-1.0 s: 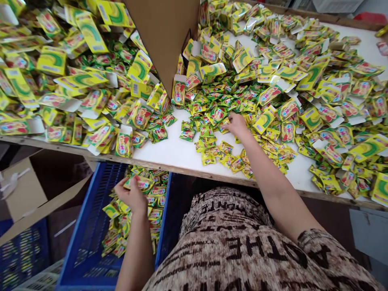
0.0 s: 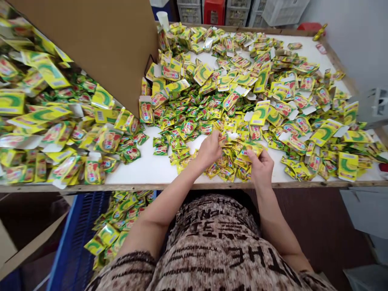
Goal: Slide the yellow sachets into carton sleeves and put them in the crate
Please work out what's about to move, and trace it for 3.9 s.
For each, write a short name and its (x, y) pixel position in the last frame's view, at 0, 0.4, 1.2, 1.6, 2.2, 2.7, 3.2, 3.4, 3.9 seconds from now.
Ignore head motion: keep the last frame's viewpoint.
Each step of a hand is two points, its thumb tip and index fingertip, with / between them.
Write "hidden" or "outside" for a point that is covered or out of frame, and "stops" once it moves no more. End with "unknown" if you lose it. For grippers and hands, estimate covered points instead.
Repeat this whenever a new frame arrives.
yellow carton sleeve: (226, 139) (211, 158) (205, 163) (204, 166) (202, 168) (204, 173) (202, 174) stops
bunch of yellow and green sachets: (253, 150) (220, 153) (208, 155) (207, 157) (203, 162) hidden hidden hidden hidden
left hand: (219, 146)/(222, 135) (212, 161)/(206, 153) (215, 166)/(202, 161) (215, 169)/(203, 165) (208, 169)/(207, 161) (200, 167)/(207, 167) (200, 169)/(199, 165) (198, 166)/(198, 161) (201, 165)/(203, 163)
right hand: (246, 152)/(248, 152) (218, 152)/(232, 157) (211, 159)/(212, 160) (210, 159)/(206, 156) (202, 160)/(206, 159) (211, 164)/(209, 161) (204, 168)/(202, 163) (204, 165)/(201, 163) (201, 166)/(204, 164)

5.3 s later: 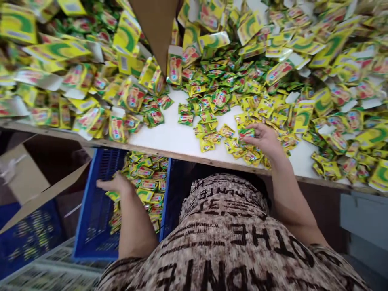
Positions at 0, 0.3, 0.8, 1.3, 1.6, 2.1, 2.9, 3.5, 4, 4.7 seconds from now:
yellow carton sleeve: (304, 116) (304, 116) (304, 116) (289, 112) (279, 110) (243, 125) (243, 148) (237, 151) stops
bunch of yellow and green sachets: (247, 133) (232, 141) (225, 146) (291, 150) (297, 137) (277, 131) (246, 142) hidden hidden hidden
right hand: (240, 139)/(244, 129) (229, 147)/(233, 137) (223, 152)/(226, 144) (285, 153)/(286, 146) (293, 138)/(293, 134) (272, 132)/(270, 129) (249, 147)/(245, 145) (232, 146)/(231, 148) (238, 150)/(235, 146) (237, 145)/(235, 142)

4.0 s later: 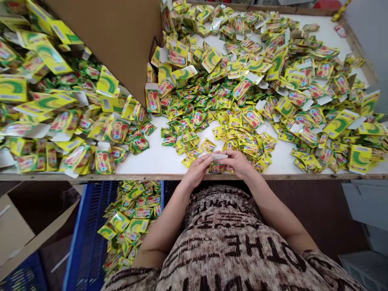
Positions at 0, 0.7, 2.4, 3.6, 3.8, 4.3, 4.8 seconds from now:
yellow carton sleeve: (241, 89) (241, 89) (241, 89) (229, 140) (227, 147) (219, 159) (219, 164)
bunch of yellow and green sachets: hidden hidden (208, 143) (243, 130) (235, 137) hidden hidden
left hand: (215, 158)/(220, 154) (215, 157)/(215, 155) (149, 152)/(147, 149) (231, 148)/(230, 131) (228, 153)/(226, 138) (224, 158)/(221, 154) (217, 155)/(216, 151)
right hand: (218, 161)/(216, 157) (216, 157)/(215, 154) (214, 148)/(205, 143) (242, 131)/(244, 133) (235, 139)/(236, 143) (224, 153)/(221, 153) (222, 154)/(218, 152)

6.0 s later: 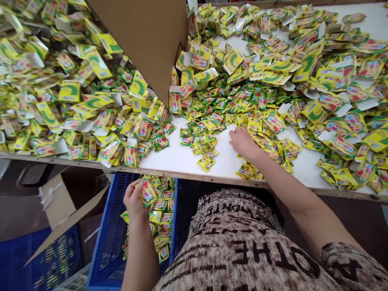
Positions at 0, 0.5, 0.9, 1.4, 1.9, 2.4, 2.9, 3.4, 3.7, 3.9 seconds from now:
yellow carton sleeve: (206, 77) (206, 77) (206, 77) (204, 78) (218, 113) (235, 160) (235, 162) (234, 162) stops
bunch of yellow and green sachets: hidden (204, 133) (209, 137) (240, 145) (251, 135) (246, 150) (239, 151) (236, 154) hidden hidden
left hand: (145, 184)/(143, 182) (134, 194)/(130, 190) (196, 108)/(201, 106) (213, 76)/(208, 76) unknown
right hand: (232, 140)/(232, 136) (200, 135)/(207, 134) (207, 143)/(212, 137) (239, 149)/(240, 143) (249, 139)/(249, 133) (246, 154)/(239, 153) (240, 154)/(233, 149) (239, 153)/(237, 154) (237, 160)/(238, 160) (245, 157)/(239, 160)

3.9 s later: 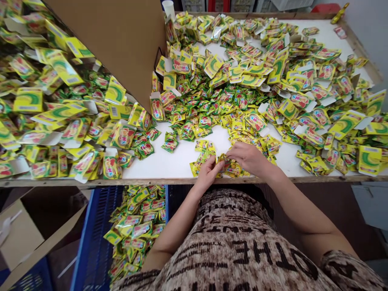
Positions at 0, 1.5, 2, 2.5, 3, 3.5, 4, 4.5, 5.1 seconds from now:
yellow carton sleeve: (222, 164) (217, 160) (217, 164) (216, 169) (121, 228) hidden hidden hidden hidden
yellow carton sleeve: (256, 120) (256, 120) (256, 120) (256, 120) (256, 120) (256, 120) (256, 120) (258, 120) (229, 153)
bunch of yellow and green sachets: hidden hidden hidden hidden (204, 158) (215, 170) (215, 170) (237, 158) (240, 146)
left hand: (224, 162)/(225, 162) (217, 153)/(217, 148) (219, 158)/(218, 156) (216, 173)/(216, 167) (122, 222)/(111, 227) (184, 161)/(187, 158) (214, 101)/(218, 102) (251, 123)/(259, 118) (232, 157)/(229, 143)
right hand: (232, 155)/(226, 159) (221, 154)/(219, 152) (219, 157)/(220, 156) (223, 166)/(219, 167) (211, 159)/(199, 157) (215, 168)/(219, 165) (217, 173)/(217, 169) (237, 160)/(237, 155) (242, 150)/(238, 151)

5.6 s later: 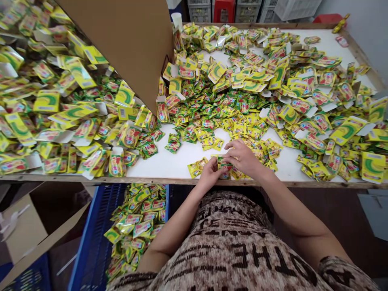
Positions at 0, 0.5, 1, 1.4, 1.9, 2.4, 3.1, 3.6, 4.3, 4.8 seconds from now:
yellow carton sleeve: (223, 167) (226, 168) (225, 168) (225, 169) (226, 169) (228, 170) (229, 173) (229, 168) (227, 168) (231, 165)
left hand: (231, 170)/(225, 165) (227, 166)/(229, 164) (223, 162)/(223, 157) (227, 166)/(227, 162) (226, 165)/(229, 161) (226, 172)/(229, 165) (229, 178)/(233, 172) (227, 168)/(231, 161) (232, 173)/(227, 159) (236, 172)/(228, 153)
right hand: (225, 160)/(225, 163) (233, 163)/(230, 158) (228, 160)/(226, 158) (230, 166)/(229, 163) (231, 162)/(231, 161) (229, 167)/(233, 167) (236, 177)/(234, 176) (233, 162)/(232, 164) (228, 165)/(228, 166) (232, 162)/(233, 165)

